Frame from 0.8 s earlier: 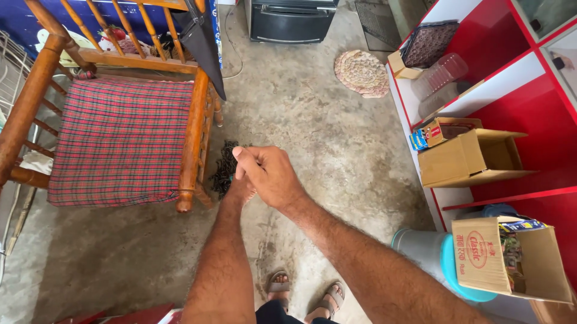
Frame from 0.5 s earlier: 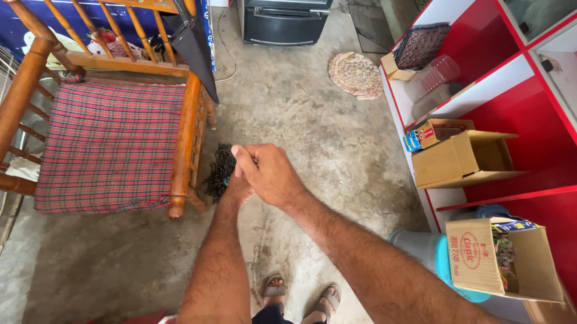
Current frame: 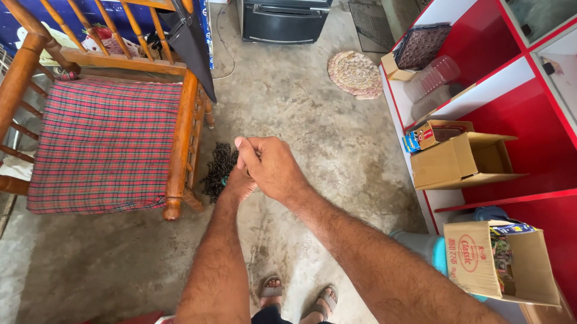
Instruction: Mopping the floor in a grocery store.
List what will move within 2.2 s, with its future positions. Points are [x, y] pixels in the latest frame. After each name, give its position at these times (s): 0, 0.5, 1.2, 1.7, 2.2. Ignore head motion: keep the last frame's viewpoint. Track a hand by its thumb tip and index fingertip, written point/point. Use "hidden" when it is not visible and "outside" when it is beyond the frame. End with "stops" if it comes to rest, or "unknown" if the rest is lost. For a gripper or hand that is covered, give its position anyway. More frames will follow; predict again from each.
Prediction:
black string mop: [225, 172] [224, 172] [239, 176] [256, 186] [342, 193]
left hand: [273, 168]/[269, 155] [274, 165]/[269, 152] [272, 173]/[267, 178] [307, 191]/[305, 188] [383, 192]/[373, 194]
right hand: [238, 141]/[243, 166] [236, 138]/[242, 163] [265, 154]/[262, 174] [318, 171]/[317, 195] [386, 177]/[381, 194]

